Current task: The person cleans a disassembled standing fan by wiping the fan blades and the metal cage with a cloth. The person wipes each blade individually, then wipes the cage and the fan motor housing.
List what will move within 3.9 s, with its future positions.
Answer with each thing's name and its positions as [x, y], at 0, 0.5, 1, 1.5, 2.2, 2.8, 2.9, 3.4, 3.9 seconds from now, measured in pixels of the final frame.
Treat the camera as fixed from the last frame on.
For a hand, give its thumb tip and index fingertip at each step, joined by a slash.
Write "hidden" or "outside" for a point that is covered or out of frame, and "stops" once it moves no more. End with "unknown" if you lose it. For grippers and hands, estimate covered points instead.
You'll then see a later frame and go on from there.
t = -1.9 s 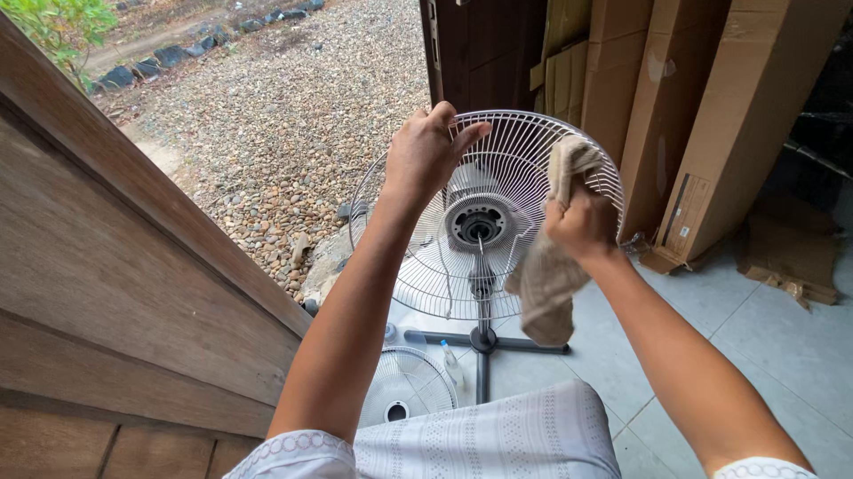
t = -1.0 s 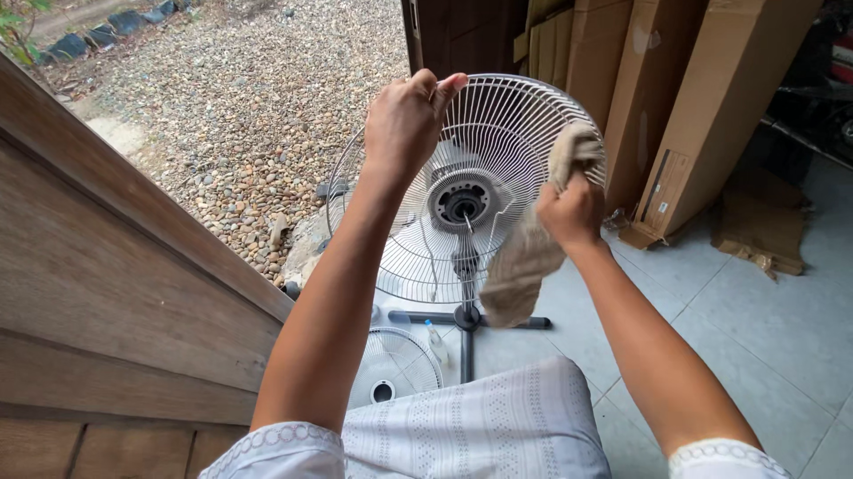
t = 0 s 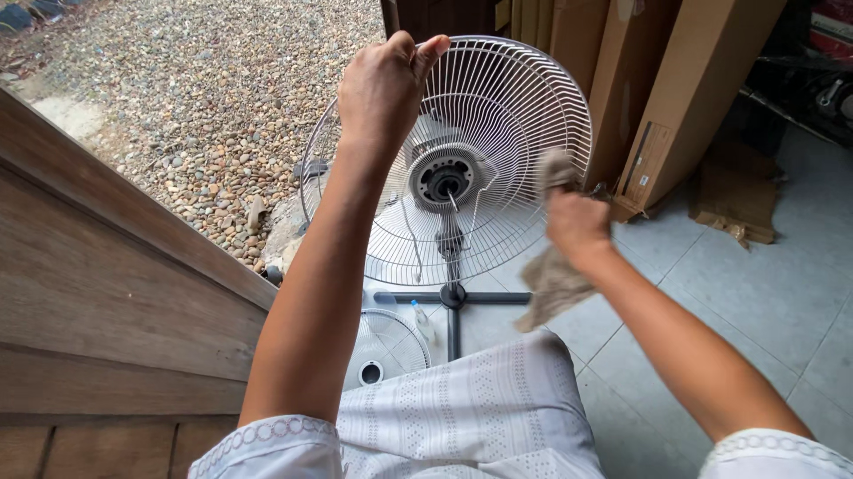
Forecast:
beige cleaning cloth: [557, 253] [539, 273] [585, 271] [599, 240] [513, 272] [504, 304] [488, 291] [421, 330] [437, 319]
left hand: [446, 44]/[407, 82] [443, 47]/[404, 81] [457, 51]/[419, 84] [456, 47]/[416, 78] [361, 227]/[316, 231] [366, 242]/[371, 251] [366, 242]/[371, 251] [367, 239]/[371, 252] [375, 247]/[379, 257]
right hand: [555, 207]/[557, 209] [536, 256]/[538, 246] [543, 243]/[543, 236] [544, 233]/[535, 220] [513, 269]/[516, 262] [489, 280]/[494, 276] [484, 268]/[487, 262] [423, 312]/[422, 296] [421, 296]/[426, 279]

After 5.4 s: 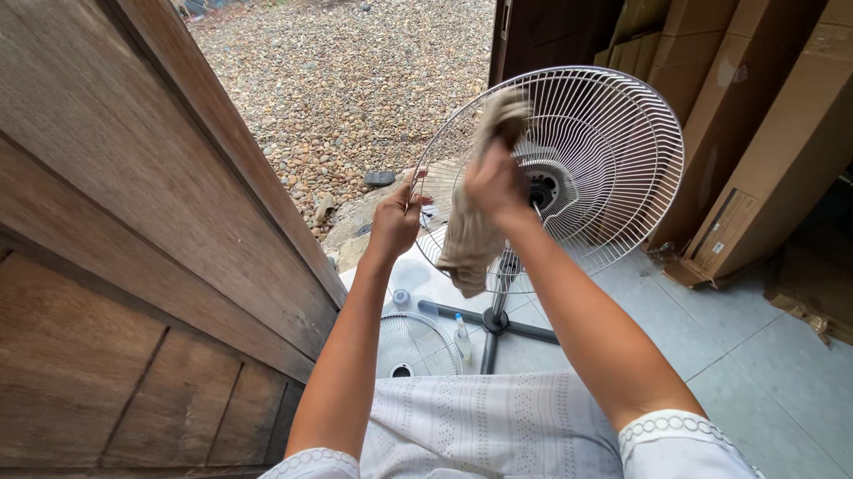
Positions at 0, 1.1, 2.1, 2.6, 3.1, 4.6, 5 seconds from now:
beige cleaning cloth: [476, 206] [487, 195] [513, 176] [523, 182] [528, 186] [592, 200] [613, 200]
standing fan with white rear cage: [537, 190] [547, 182] [538, 185] [540, 184] [532, 187] [519, 192] [525, 187]
left hand: [418, 196]/[421, 174] [439, 140]/[447, 113] [509, 93]/[500, 86] [548, 77]/[543, 77] [537, 72]/[536, 79] [584, 77]/[539, 83] [581, 70]/[537, 79]
right hand: [481, 165]/[484, 160] [500, 114]/[494, 135] [537, 92]/[529, 126] [563, 100]/[547, 126] [564, 113]/[551, 135] [616, 150]/[586, 155] [646, 150]/[669, 132]

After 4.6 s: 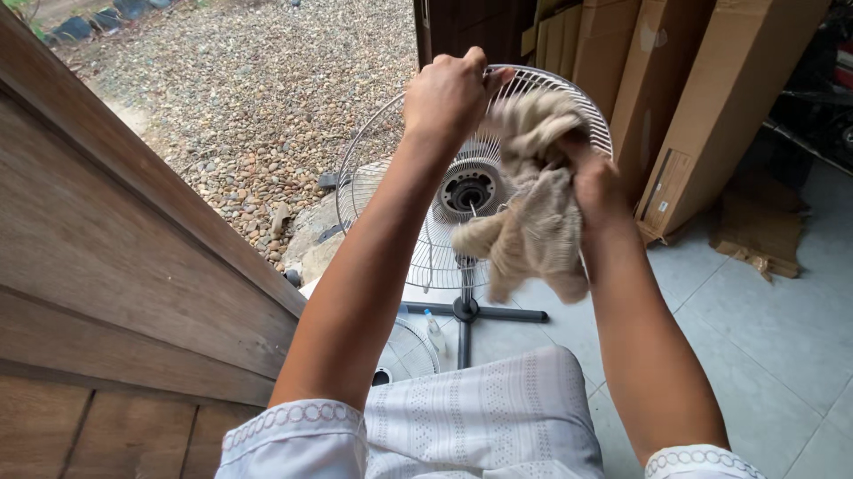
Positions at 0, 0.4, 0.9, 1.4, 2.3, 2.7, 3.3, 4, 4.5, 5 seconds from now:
beige cleaning cloth: [536, 200] [558, 195] [528, 277] [416, 320] [542, 286] [519, 282] [641, 210] [620, 156] [533, 170] [455, 193]
standing fan with white rear cage: [469, 192] [474, 186] [464, 191] [468, 191] [474, 184] [474, 184] [454, 198] [437, 219] [436, 211] [437, 208]
left hand: [514, 72]/[472, 80] [510, 65]/[469, 77] [506, 68]/[470, 76] [503, 72]/[475, 72] [458, 276]/[458, 266] [430, 244]/[443, 229] [459, 239]/[469, 247] [441, 253]/[435, 271] [437, 242]/[435, 258] [442, 250]/[437, 251]
right hand: [553, 147]/[524, 154] [585, 142]/[605, 121] [536, 243]/[548, 229] [427, 297]/[431, 276] [556, 275]/[544, 257] [540, 263]/[528, 249] [649, 197]/[631, 193] [631, 131]/[606, 145] [533, 169]/[522, 183] [465, 198]/[449, 203]

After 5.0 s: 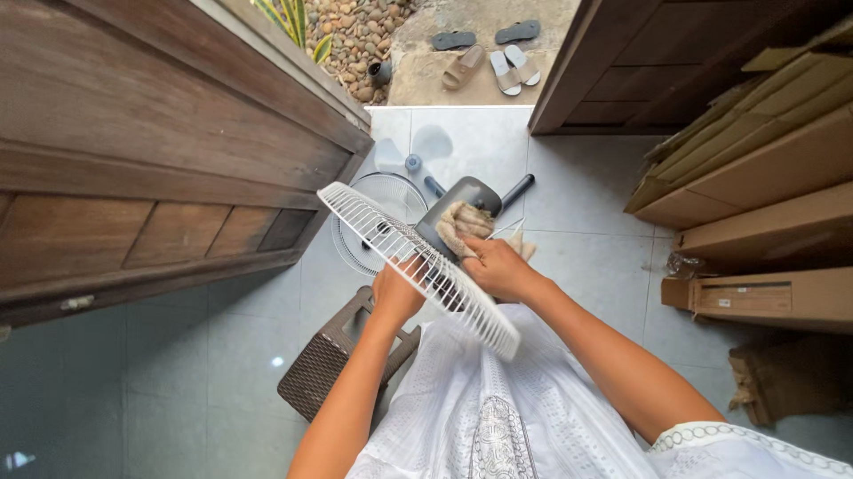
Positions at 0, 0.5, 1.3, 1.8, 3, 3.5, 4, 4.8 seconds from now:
beige cleaning cloth: [473, 232] [462, 231] [456, 208] [487, 264] [482, 266] [475, 249] [493, 283] [496, 204]
standing fan with white rear cage: [435, 246] [433, 253] [428, 255] [429, 258] [432, 258] [431, 257] [432, 265] [432, 246]
left hand: [422, 272]/[423, 265] [437, 269]/[420, 249] [437, 269]/[421, 257] [442, 271]/[427, 257] [443, 273]/[428, 259] [440, 277]/[426, 262] [442, 281]/[429, 268] [429, 271]/[415, 252]
right hand: [470, 250]/[464, 232] [470, 257]/[454, 248] [463, 235]/[444, 222] [460, 246]/[442, 246] [475, 268]/[460, 265] [489, 275]/[469, 251] [480, 270]/[471, 269] [492, 180]/[488, 194]

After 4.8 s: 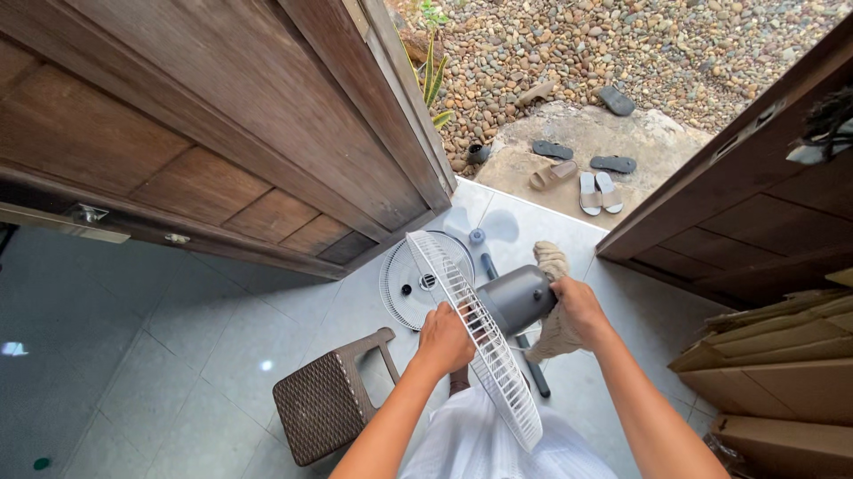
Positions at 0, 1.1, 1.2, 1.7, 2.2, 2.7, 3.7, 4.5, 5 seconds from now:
beige cleaning cloth: [553, 306] [554, 293] [550, 289] [525, 288] [535, 319] [579, 354] [609, 367] outside outside
standing fan with white rear cage: [489, 317] [480, 337] [480, 337] [482, 323] [475, 333] [472, 332] [505, 342] stops
white power cord: [547, 354] [547, 354] [547, 354] hidden hidden hidden [646, 282] outside [627, 470]
left hand: [476, 338]/[469, 315] [483, 357]/[476, 336] [483, 356]/[477, 334] [475, 347]/[472, 327] [478, 357]/[476, 339] [469, 352]/[466, 330] [461, 344]/[453, 337] outside [624, 462]/[622, 461]
right hand: [559, 283]/[549, 294] [468, 300]/[483, 313] [460, 299]/[474, 315] [496, 313]/[496, 309] [507, 384]/[509, 363] [551, 357]/[548, 353] [649, 326]/[643, 323] outside outside

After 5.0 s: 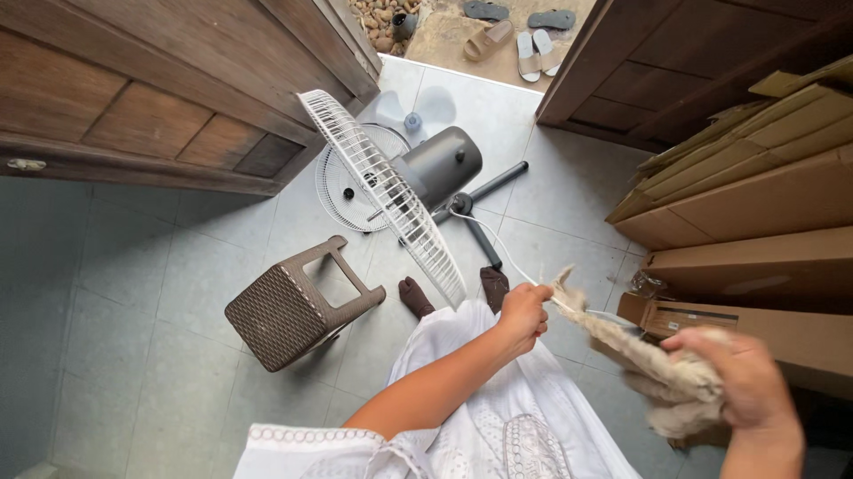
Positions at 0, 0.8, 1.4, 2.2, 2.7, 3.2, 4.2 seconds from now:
beige cleaning cloth: [660, 370] [574, 267] [455, 169] [433, 94] [429, 129] [434, 134] [429, 138]
white power cord: [553, 297] [501, 228] [484, 258] stops
left hand: [549, 290]/[548, 289] [582, 309]/[545, 242] [440, 99]/[414, 59] [376, 31]/[395, 23] [368, 113]/[378, 112] [370, 129]/[362, 126] [356, 144]/[358, 141]
right hand: [696, 333]/[675, 343] [581, 263]/[570, 247] [537, 152]/[536, 139] [452, 105]/[454, 87] [423, 172]/[429, 176] [426, 215]/[423, 206] [423, 216]/[417, 207]

